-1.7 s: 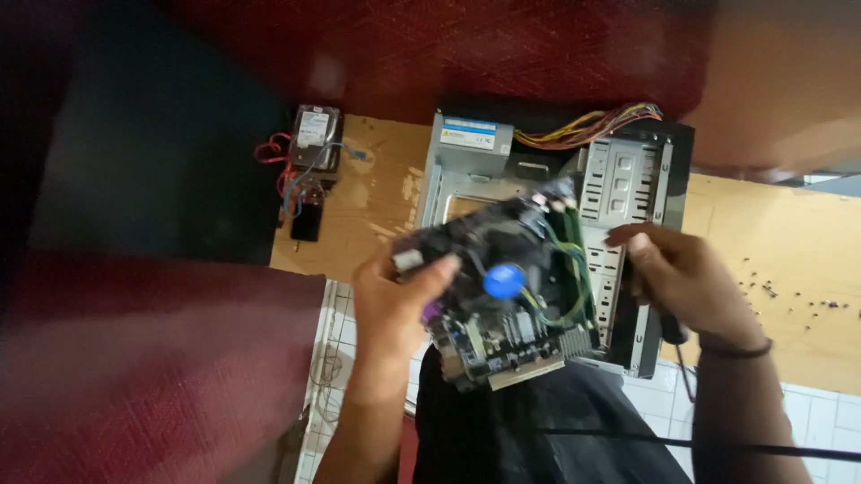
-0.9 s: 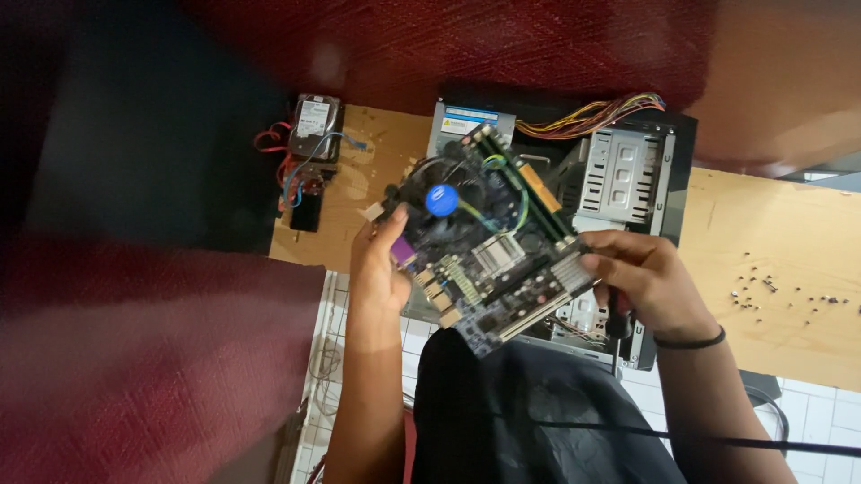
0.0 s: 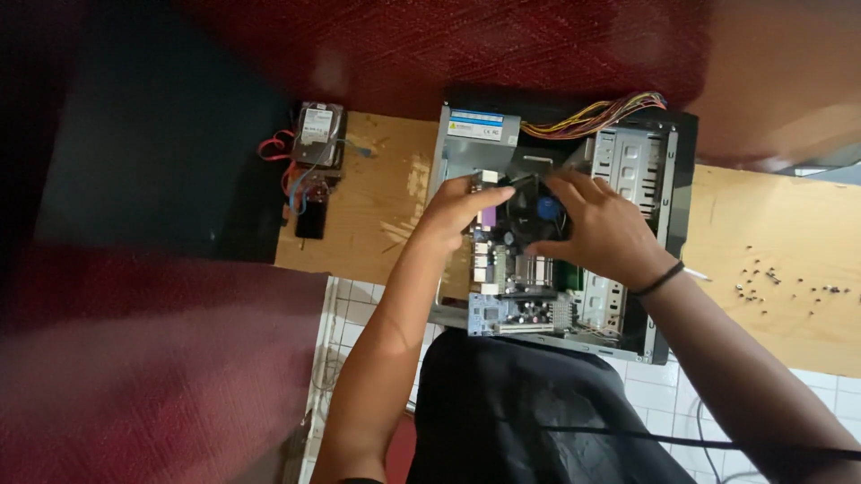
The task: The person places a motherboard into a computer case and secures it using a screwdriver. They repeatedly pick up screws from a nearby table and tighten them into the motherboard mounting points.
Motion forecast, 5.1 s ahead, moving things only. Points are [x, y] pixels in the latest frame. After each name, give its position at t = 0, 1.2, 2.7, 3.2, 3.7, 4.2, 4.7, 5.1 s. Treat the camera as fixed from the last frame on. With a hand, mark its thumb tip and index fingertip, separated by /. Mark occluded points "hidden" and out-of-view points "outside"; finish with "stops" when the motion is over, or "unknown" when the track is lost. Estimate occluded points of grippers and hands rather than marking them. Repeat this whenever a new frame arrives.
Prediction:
motherboard with CPU fan: [525, 253] [499, 251] [475, 218] stops
black-handled screwdriver: [669, 262] [618, 269] hidden hidden hidden hidden [542, 278] [542, 275]
left hand: [520, 191]/[506, 188] [525, 181]/[507, 191] [425, 251]/[422, 245] [421, 254]/[420, 243] [422, 257]/[420, 245] [425, 254]/[421, 245] [447, 206]/[421, 204] [448, 205]/[429, 199]
right hand: [528, 251]/[547, 181] [504, 253]/[530, 180] [467, 215]/[470, 170] [467, 217]/[470, 173] [468, 220]/[472, 173] [459, 213]/[469, 173] [506, 197]/[517, 220] [517, 192]/[518, 200]

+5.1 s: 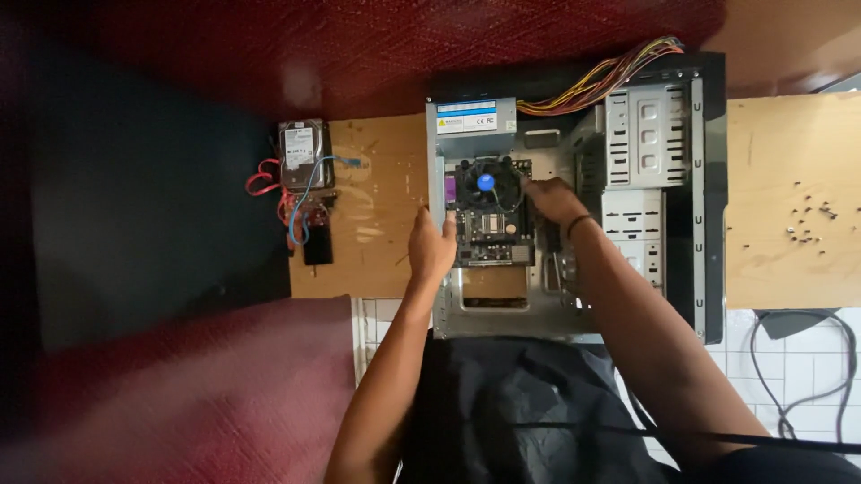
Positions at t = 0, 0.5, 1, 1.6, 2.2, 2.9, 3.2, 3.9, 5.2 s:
black-handled screwdriver: [568, 266] [557, 241] [554, 234] [554, 238] [570, 262] [675, 392] [677, 392] [684, 388] [566, 274]
left hand: [453, 216]/[431, 211] [448, 217]/[425, 212] [451, 218]/[428, 213] [450, 218]/[433, 216] [450, 220]/[434, 211] [533, 281]/[535, 256] [535, 267]/[535, 265] [542, 252]/[548, 245] [532, 254]/[545, 250]
right hand: [525, 182]/[527, 188] [530, 166]/[527, 165] [530, 160]/[531, 178] [530, 162]/[536, 174] [522, 229]/[532, 226] [665, 305]/[654, 326] [668, 303]/[653, 313] [674, 302]/[658, 310] [568, 260]/[564, 267]

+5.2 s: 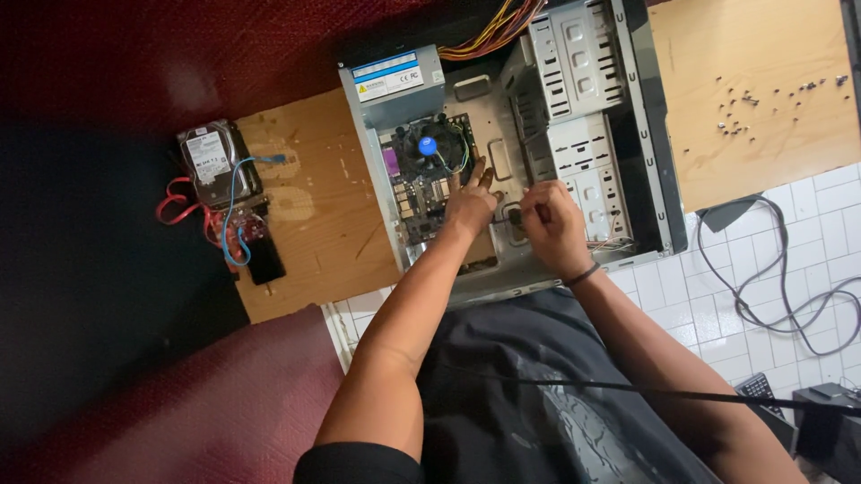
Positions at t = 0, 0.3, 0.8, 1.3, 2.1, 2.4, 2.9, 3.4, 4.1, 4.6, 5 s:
black-handled screwdriver: [527, 215] [529, 212] [532, 216] [534, 220] [526, 223] [526, 226] [525, 226] [528, 227] [534, 230] [536, 232] [523, 232]
right hand: [526, 200]/[524, 208] [531, 200]/[530, 207] [538, 202]/[537, 209] [536, 209]/[531, 215] [526, 215]/[524, 221] [529, 218]/[529, 222] [532, 220]/[530, 223] [533, 237]/[540, 225] [542, 238]/[551, 230] [543, 241]/[551, 232] [525, 243]/[527, 232]

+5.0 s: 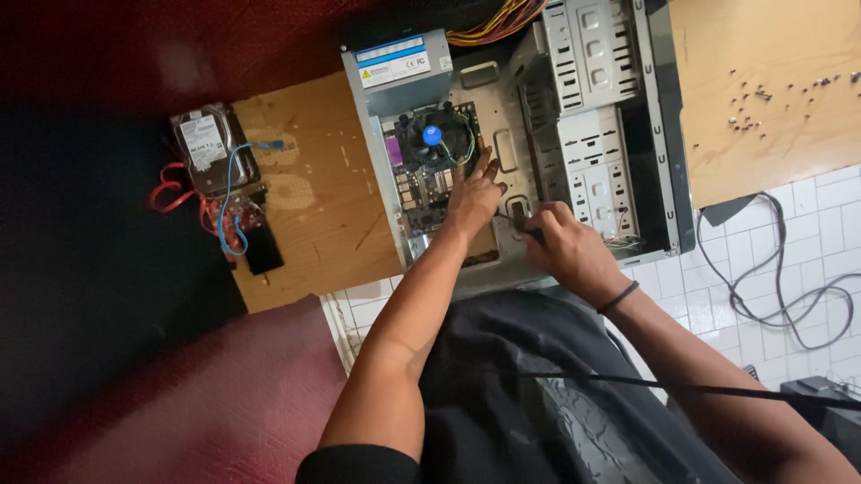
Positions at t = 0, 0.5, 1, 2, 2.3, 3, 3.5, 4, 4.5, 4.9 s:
black-handled screwdriver: [526, 229] [541, 231] [529, 226] [527, 224] [574, 212] [591, 210] [589, 211] [590, 215] stops
left hand: [491, 198]/[502, 191] [490, 199]/[499, 193] [492, 199]/[501, 192] [500, 186]/[515, 172] [496, 198]/[498, 198] [488, 208]/[495, 205] [494, 201]/[498, 198] [491, 202]/[498, 200] [494, 207]/[501, 197] [485, 214]/[497, 198]
right hand: [528, 239]/[531, 229] [552, 248]/[561, 238] [534, 241]/[542, 229] [529, 240]/[536, 224] [586, 218]/[602, 206] [619, 221]/[635, 209] [618, 223]/[635, 212] [611, 220]/[630, 211] [614, 220]/[633, 209] [608, 224]/[627, 214]

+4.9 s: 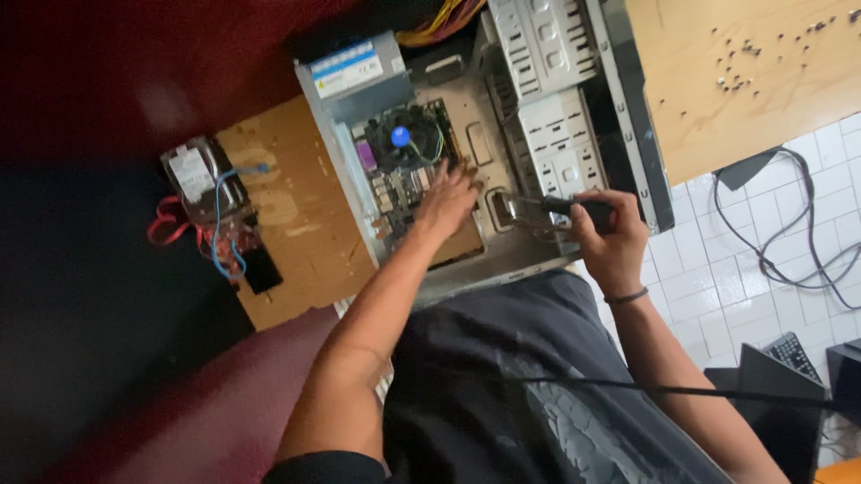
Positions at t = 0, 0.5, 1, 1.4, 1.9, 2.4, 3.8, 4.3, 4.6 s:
black-handled screwdriver: [554, 204] [515, 206] [510, 207] [508, 209] [486, 218] [472, 221] [481, 223] [554, 213] [582, 208]
left hand: [468, 209]/[477, 191] [467, 195]/[475, 186] [469, 193]/[476, 186] [470, 193]/[476, 187] [472, 198]/[475, 190] [474, 195]/[476, 186] [480, 187]/[477, 192] [472, 201]/[481, 194] [470, 205]/[478, 200]
right hand: [577, 206]/[595, 194] [520, 215]/[527, 196] [517, 217]/[523, 197] [517, 220]/[524, 201] [482, 229]/[488, 212] [473, 227]/[482, 222] [483, 243]/[500, 245] [568, 223]/[571, 212] [601, 222]/[601, 206]

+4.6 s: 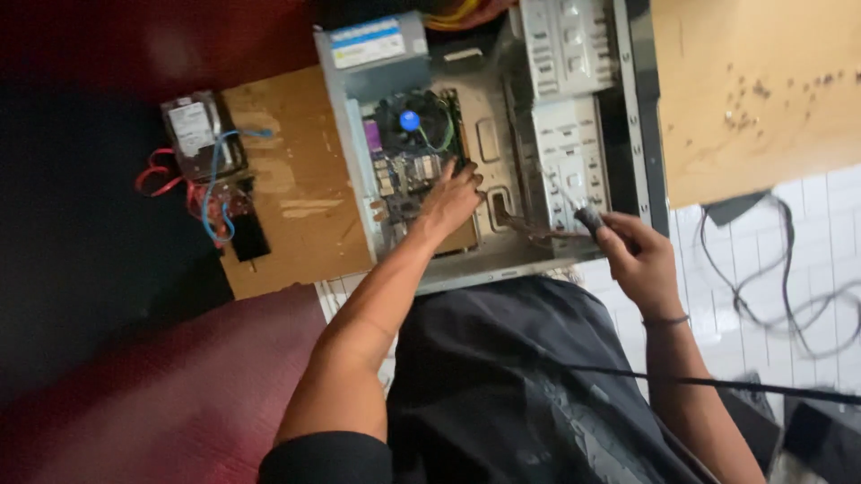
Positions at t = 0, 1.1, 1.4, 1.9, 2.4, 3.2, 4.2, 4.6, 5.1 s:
black-handled screwdriver: [585, 215] [594, 207] [596, 206] [595, 204] [595, 204] [592, 204] [507, 210] stops
small metal screw: [507, 176] [544, 150] [547, 150] [546, 150] [546, 148] [544, 149] hidden hidden hidden
left hand: [471, 201]/[480, 197] [476, 195]/[483, 199] [473, 193]/[479, 198] [478, 191]/[481, 194] [477, 197]/[479, 193] [456, 217]/[475, 192] [456, 202]/[453, 215] [456, 208]/[461, 211] [464, 203]/[473, 192]
right hand: [602, 231]/[603, 216] [615, 222]/[610, 208] [618, 222]/[612, 208] [619, 220]/[612, 207] [621, 219]/[613, 206] [616, 221]/[610, 208] [514, 220]/[514, 209] stops

